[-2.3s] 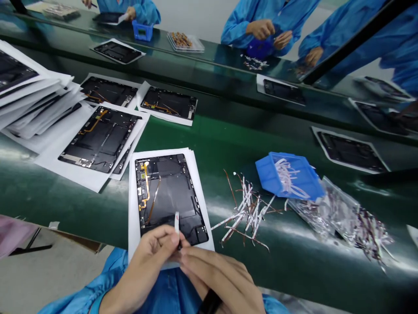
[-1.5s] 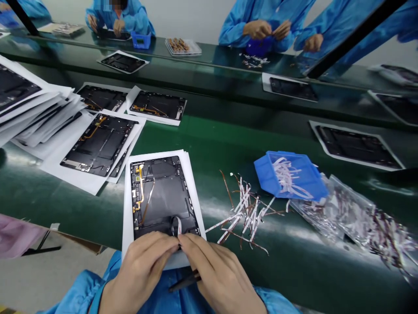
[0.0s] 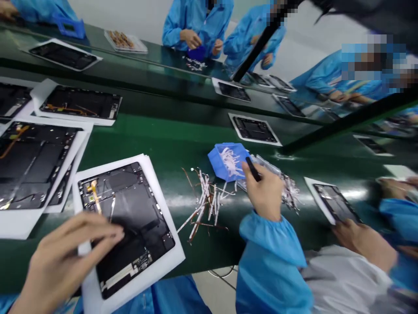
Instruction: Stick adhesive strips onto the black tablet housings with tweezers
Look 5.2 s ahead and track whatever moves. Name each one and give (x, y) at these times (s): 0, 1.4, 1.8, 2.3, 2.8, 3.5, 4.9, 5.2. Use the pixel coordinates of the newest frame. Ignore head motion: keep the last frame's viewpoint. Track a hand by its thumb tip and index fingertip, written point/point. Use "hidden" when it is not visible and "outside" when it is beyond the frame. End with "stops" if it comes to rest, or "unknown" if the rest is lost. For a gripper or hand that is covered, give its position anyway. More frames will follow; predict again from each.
black tweezers: (253, 168) (166, 235) (165, 235) hidden hidden (169, 217) hidden (219, 226)
black tablet housing on white sheet: (127, 225) (127, 225) (127, 225) (127, 225) (127, 225) (136, 226) (113, 113) (106, 110)
left hand: (117, 222)/(120, 223) (130, 191)/(128, 192) (130, 191)/(129, 190) (121, 183)/(128, 174) (122, 183)/(124, 185) (113, 169)/(113, 169) (110, 89)/(103, 82) (92, 87)/(95, 91)
right hand: (243, 166)/(239, 170) (165, 226)/(157, 211) (166, 225)/(156, 211) (155, 231)/(137, 219) (155, 221)/(130, 213) (171, 211)/(157, 202) unknown

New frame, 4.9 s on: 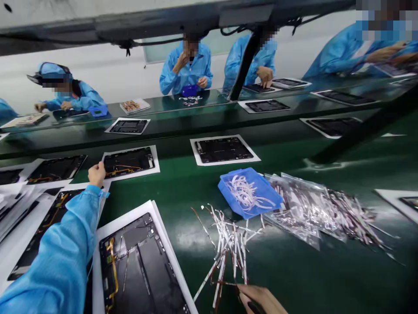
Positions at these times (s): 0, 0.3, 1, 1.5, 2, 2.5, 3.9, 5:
black tweezers: hidden (243, 290) (238, 271) (178, 262) (140, 310) outside (268, 205) (170, 291)
black tablet housing on white sheet: (140, 269) (140, 269) (140, 269) (145, 289) (141, 289) stops
left hand: (118, 155)/(114, 151) (101, 165)/(106, 163) outside outside/(109, 307) outside outside unknown

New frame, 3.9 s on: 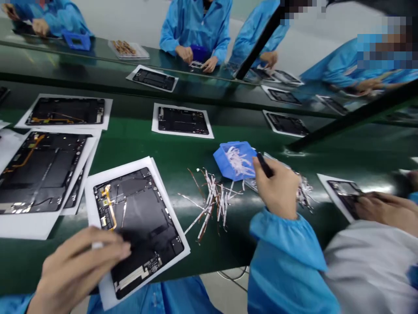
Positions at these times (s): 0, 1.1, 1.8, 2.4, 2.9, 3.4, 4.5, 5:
black tweezers: (264, 164) (166, 227) (165, 227) (172, 180) (177, 149) (175, 125) (320, 77) (232, 118)
black tablet housing on white sheet: (137, 229) (137, 229) (137, 229) (137, 229) (144, 229) (139, 214) hidden (88, 113)
black tablet housing on white sheet: (183, 120) (183, 120) (183, 120) (183, 120) (183, 120) (150, 125) (236, 70) (222, 151)
right hand: (251, 160)/(248, 162) (167, 221)/(157, 211) (168, 219)/(156, 211) (156, 229)/(139, 223) (166, 149)/(164, 148) (169, 125)/(173, 125) (287, 69)/(294, 76) unknown

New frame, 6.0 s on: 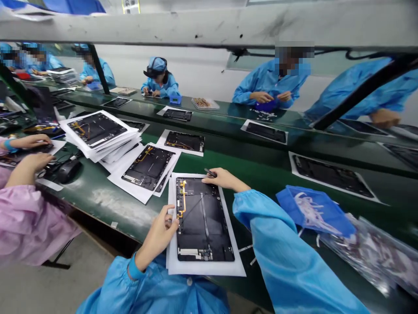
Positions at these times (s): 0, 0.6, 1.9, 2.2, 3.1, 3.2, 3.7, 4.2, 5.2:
black tweezers: (210, 174) (257, 227) (246, 233) (243, 225) (246, 243) (245, 243) (229, 233) (213, 223) (207, 222)
thin copper adhesive flex strip: hidden hidden (202, 216) (205, 209) (216, 227) (216, 227) (212, 216) (200, 208) (197, 208)
left hand: (180, 219)/(177, 208) (162, 227)/(160, 229) (216, 232)/(215, 247) (215, 224)/(212, 238) (213, 250)/(219, 245) (213, 249)/(219, 245) (190, 216)/(189, 213) (179, 209)/(178, 209) (177, 223)/(178, 227)
right hand: (202, 180)/(208, 180) (257, 232)/(252, 224) (234, 230)/(227, 231) (233, 222)/(229, 227) (226, 242)/(233, 241) (226, 242)/(233, 242) (211, 225)/(218, 232) (196, 217)/(202, 221) (191, 217)/(195, 221)

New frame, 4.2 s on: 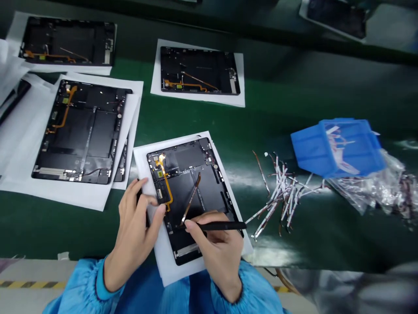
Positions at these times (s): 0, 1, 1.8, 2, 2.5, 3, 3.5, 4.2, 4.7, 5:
black tweezers: (217, 226) (206, 223) (204, 219) (204, 222) (173, 237) (179, 234) (210, 268) (196, 268) (196, 274) (198, 274)
thin copper adhesive flex strip: (191, 199) (186, 200) (185, 199) (184, 202) (176, 223) (168, 244) (173, 257) (178, 248) (178, 248) (179, 240)
left hand: (159, 207)/(157, 208) (160, 226)/(163, 230) (162, 225)/(161, 229) (160, 225)/(162, 226) (161, 268)/(171, 258) (162, 258)/(163, 253) (166, 251)/(167, 258) (171, 253)/(180, 252) (173, 257)/(178, 249) (171, 267)/(178, 246)
right hand: (188, 220)/(199, 224) (180, 221)/(188, 225) (179, 221)/(185, 221) (178, 223)/(185, 222) (166, 234)/(171, 231) (174, 230)/(170, 230) (175, 261)/(175, 263) (189, 251)/(180, 260) (189, 250)/(178, 256) (192, 249)/(176, 247)

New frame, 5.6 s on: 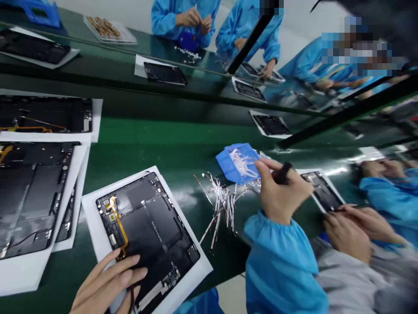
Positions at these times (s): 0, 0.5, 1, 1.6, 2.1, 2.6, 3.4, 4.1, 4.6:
black tweezers: (282, 173) (188, 251) (146, 269) (153, 228) (150, 220) (149, 220) (142, 219) (141, 220) (139, 210)
thin copper adhesive flex strip: hidden hidden hidden (134, 255) (134, 251) (134, 249) (133, 246) (134, 242) (134, 236)
left hand: (128, 281)/(128, 266) (115, 305)/(107, 249) outside/(99, 239) outside/(128, 281) outside/(130, 277) outside/(131, 276) (125, 289)/(134, 271) (129, 284)/(135, 263) (130, 257)/(137, 233)
right hand: (258, 166)/(258, 166) (179, 226)/(172, 213) (128, 271)/(116, 263) (134, 233)/(133, 233) (135, 224)/(134, 224) (135, 223)/(133, 223) (137, 219)/(134, 220) (136, 220)/(133, 218) (133, 212)/(132, 211)

